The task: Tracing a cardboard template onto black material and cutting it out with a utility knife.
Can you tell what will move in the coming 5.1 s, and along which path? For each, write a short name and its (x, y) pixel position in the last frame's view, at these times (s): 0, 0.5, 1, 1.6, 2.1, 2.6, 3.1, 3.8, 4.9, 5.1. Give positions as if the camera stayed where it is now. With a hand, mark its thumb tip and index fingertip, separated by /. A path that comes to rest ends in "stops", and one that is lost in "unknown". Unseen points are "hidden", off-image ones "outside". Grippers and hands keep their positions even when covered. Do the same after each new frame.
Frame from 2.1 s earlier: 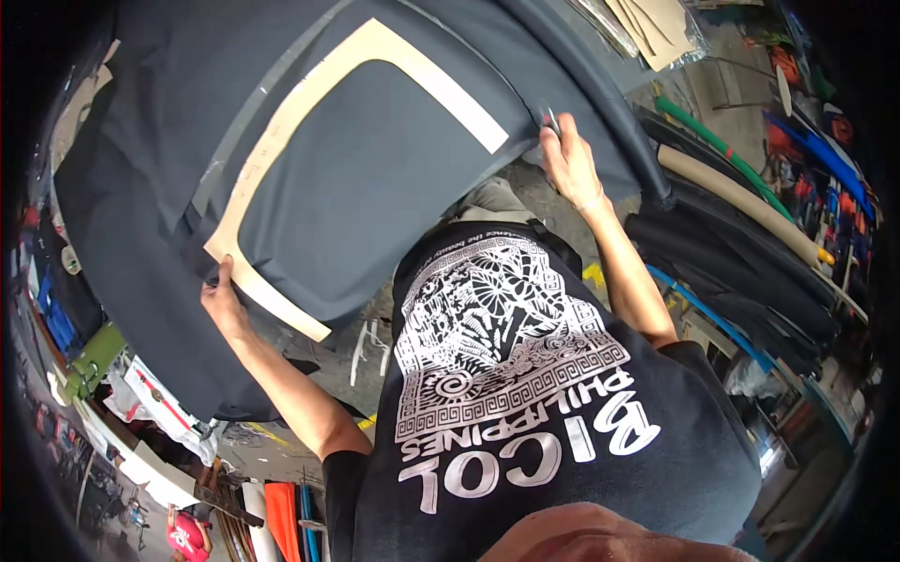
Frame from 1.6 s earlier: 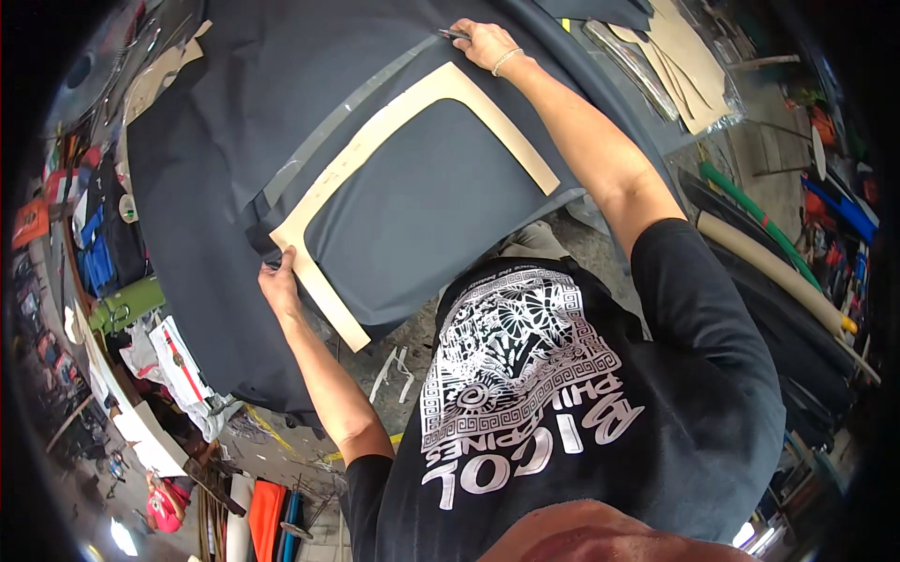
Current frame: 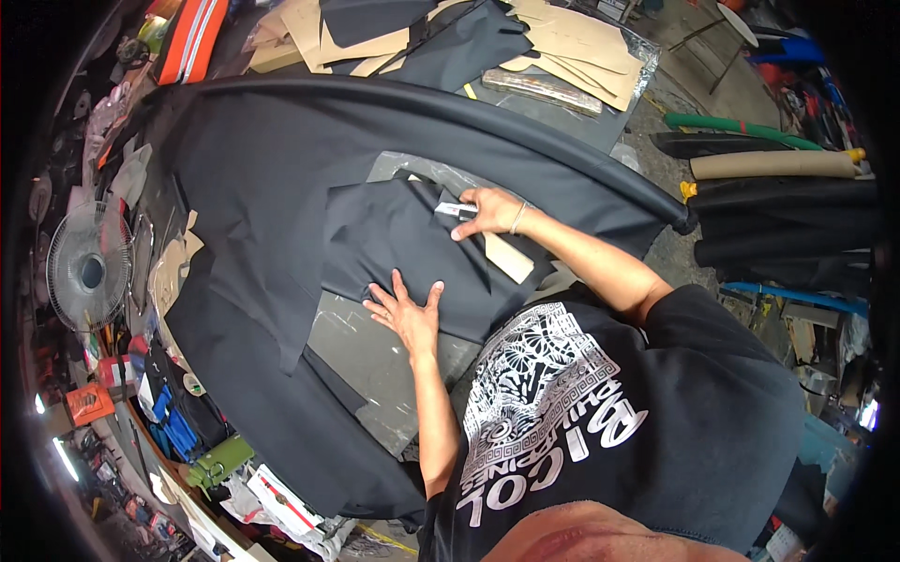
utility knife: (458, 211) (431, 148) (553, 109) (642, 94) (627, 77) (628, 90) (628, 98) (622, 91) (619, 81) (597, 72)
U-shaped cardboard template: (471, 225) (444, 185) outside (456, 36) stops
wide black fabric piece: (408, 253) (428, 150) outside outside stops
wide curved cardboard template: hidden hidden hidden (578, 58) (573, 51) (567, 44) (569, 54) (552, 32) (542, 32) (551, 32)
left hand: (444, 287)/(396, 273) (430, 279)/(394, 276) (433, 287)/(398, 288) (472, 170)/(446, 158) (599, 101)/(603, 81) (590, 91)/(580, 59) (585, 102)/(583, 82) (563, 51)/(542, 33) (521, 30)/(492, 15) (526, 37)/(496, 23)
right hand: (461, 237)/(469, 208) (447, 168)/(437, 146) outside (630, 82)/(629, 89) (618, 68)/(615, 68) (623, 79)/(618, 79) (623, 83)/(624, 85) (622, 77)/(623, 79) (615, 81)/(620, 78) (596, 75)/(597, 66)

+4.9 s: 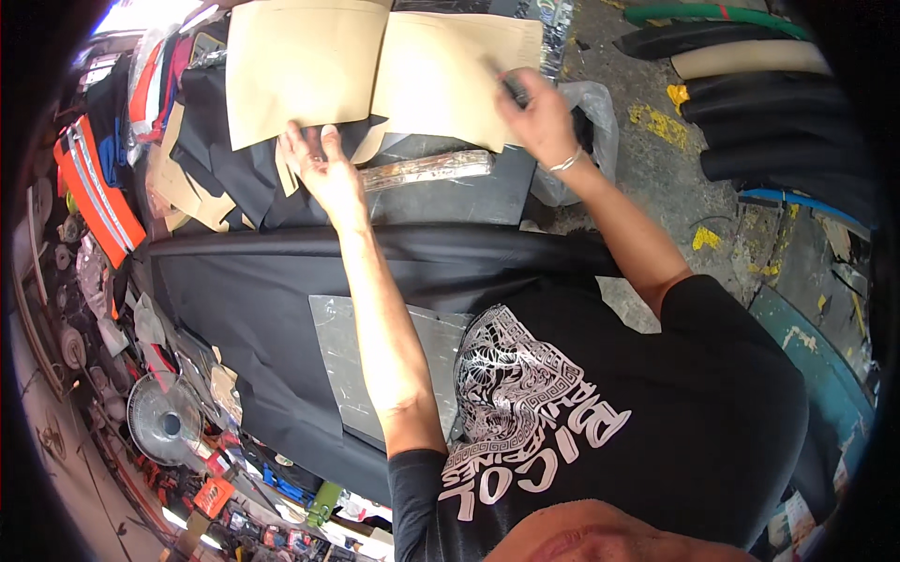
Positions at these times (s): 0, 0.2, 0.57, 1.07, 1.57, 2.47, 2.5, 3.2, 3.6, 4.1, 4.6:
utility knife: (512, 89) (460, 126) (449, 125) (441, 178) (423, 212) (688, 173) (689, 171) (405, 350) (390, 334) (392, 335) (398, 235)
wide curved cardboard template: (377, 70) (387, 67) (380, 70) (304, 206) (334, 284) (416, 319) (418, 318) (435, 335) (446, 321) (449, 320) (443, 314)
roll of black material: (408, 244) (408, 244) (408, 244) (408, 244) (408, 244) (480, 147) (484, 146) (414, 297) (414, 297) (414, 297) (450, 283)
left hand: (334, 126)/(297, 119) (347, 127)/(309, 122) (347, 140)/(307, 134) (255, 297)/(248, 294) (307, 352)/(289, 351) (428, 381)/(418, 388) (431, 382)/(422, 388) (411, 418)/(402, 422) (388, 402)/(391, 403) (395, 391)/(393, 398) (390, 402)/(387, 411)
right hand: (505, 95)/(512, 80) (461, 130)/(456, 115) (448, 130)/(443, 116) (432, 183)/(425, 166) (420, 224)/(413, 205) (673, 193)/(679, 159) (670, 186)/(678, 156) (406, 350)/(392, 345) (406, 341)/(382, 329) (405, 334)/(387, 326) (412, 241)/(390, 234)

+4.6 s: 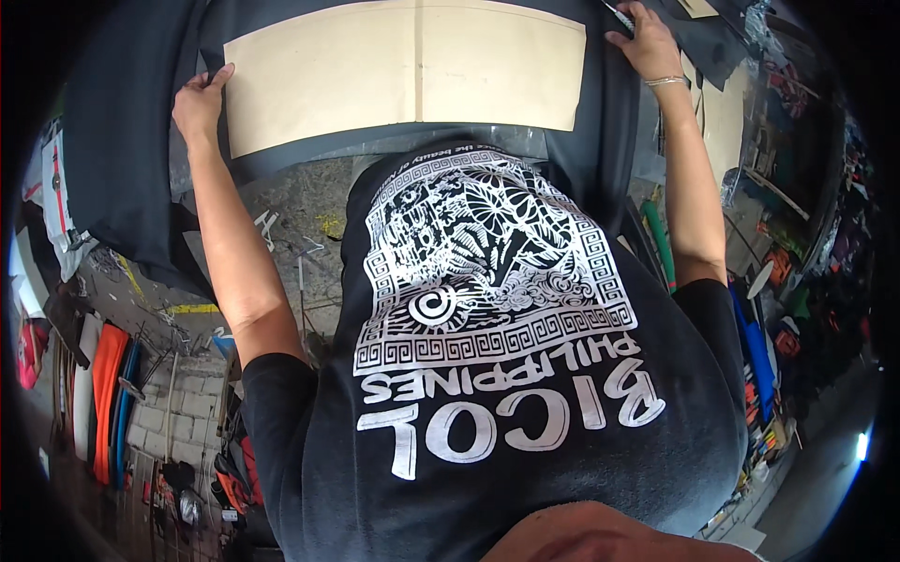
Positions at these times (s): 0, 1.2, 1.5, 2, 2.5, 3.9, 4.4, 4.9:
utility knife: (622, 18) outside outside (262, 16) hidden (599, 67) (607, 150) (569, 139)
wide curved cardboard template: (415, 63) (380, 75) (367, 90) (402, 95) (437, 54) (440, 46) (485, 41) (435, 47)
roll of black material: (619, 91) outside stops
left hand: (237, 66)/(209, 79) (310, 68)/(263, 53) (303, 64)/(268, 48) (353, 47)/(276, 42) (359, 37)/(289, 39) (292, 67)/(236, 39) (349, 58)/(304, 14) (325, 89)/(276, 55)
right hand: (612, 32)/(621, 10) outside outside (276, 9)/outside outside (587, 47)/(598, 55) (604, 126)/(610, 136) (563, 119)/(570, 131)

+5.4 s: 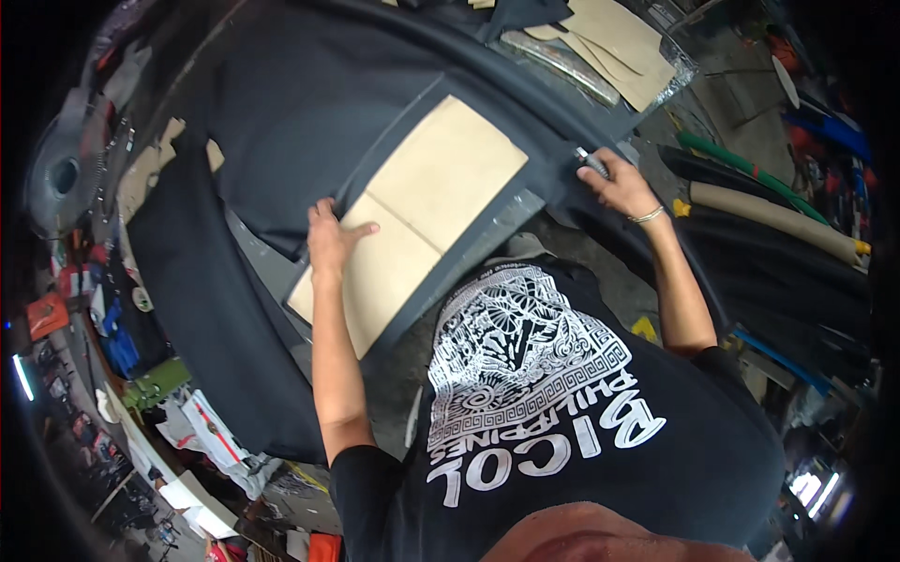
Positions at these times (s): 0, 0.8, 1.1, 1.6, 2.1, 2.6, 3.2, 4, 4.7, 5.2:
utility knife: (592, 164) (610, 101) (602, 109) (605, 105) (621, 122) hidden hidden hidden hidden hidden
wide curved cardboard template: (406, 222) (392, 256) (394, 161) hidden outside stops
narrow black fabric piece: (447, 263) (421, 303) (376, 270) outside outside outside hidden hidden hidden hidden
roll of black material: (548, 119) (548, 119) (548, 119) (548, 119) (531, 136) (622, 227) (685, 303) (714, 403) (718, 337) (760, 367)
left hand: (379, 231)/(336, 205) (346, 278)/(304, 254) (271, 221)/(260, 210) outside (393, 56)/(328, 50) (476, 39)/(489, 47) (584, 42)/(652, 52) (777, 237)/(786, 204) (726, 123)/(730, 133) (715, 105)/(719, 118)
right hand: (584, 173)/(593, 171) (618, 112)/(625, 100) (608, 112)/(617, 104) (619, 112)/(625, 104) (628, 270)/(638, 243) (635, 330)/(659, 302) (659, 376)/(652, 351) (572, 550)/(588, 539) outside/(581, 550) (646, 558)/(661, 545)

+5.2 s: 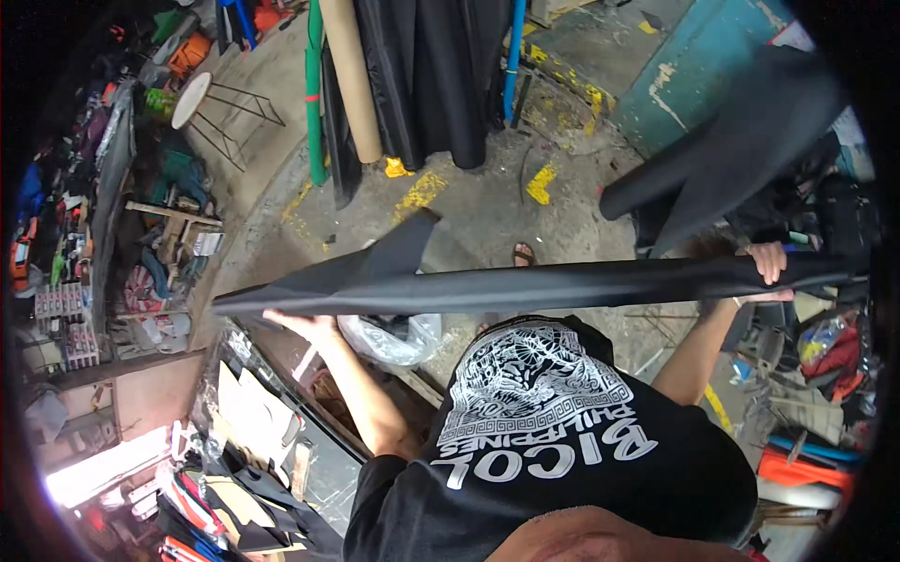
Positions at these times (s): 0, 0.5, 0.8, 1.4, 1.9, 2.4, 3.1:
roll of black material: (520, 288) (511, 194) (467, 184) (247, 165) (251, 11) outside (361, 7)
left hand: (275, 309)/(285, 283) (302, 295)/(298, 290) (269, 296)/(280, 274) (180, 142)/(186, 140) (290, 31)/(276, 29) (335, 12)/(327, 10) (356, 5)/(344, 2)
right hand: (794, 291)/(784, 265) (726, 137)/(695, 121) (638, 110)/(622, 119) (452, 174)/(449, 181) (508, 149)/(506, 153) (557, 216)/(560, 226) (503, 273)/(498, 280)

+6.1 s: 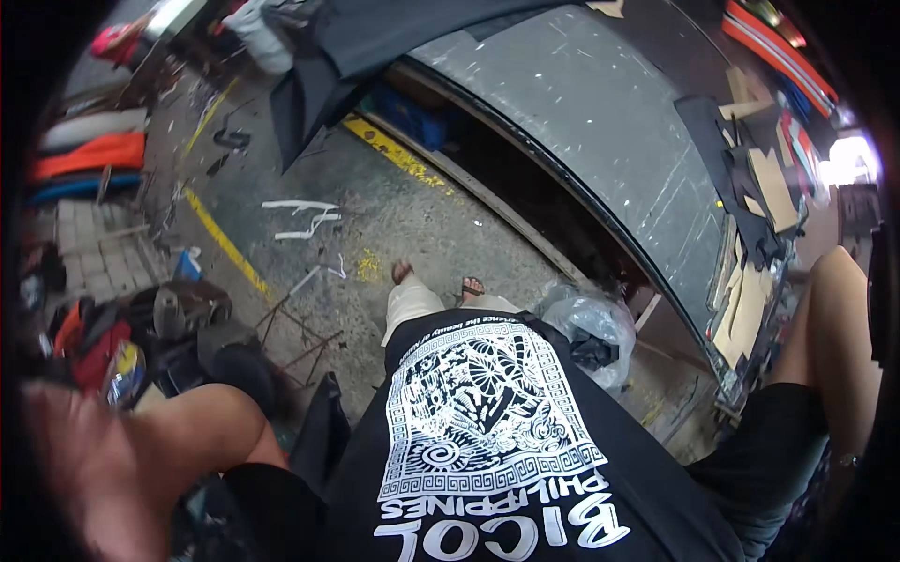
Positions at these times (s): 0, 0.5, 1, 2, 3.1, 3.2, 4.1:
utility knife: hidden hidden hidden (715, 169) (634, 101) (635, 101) (662, 116)

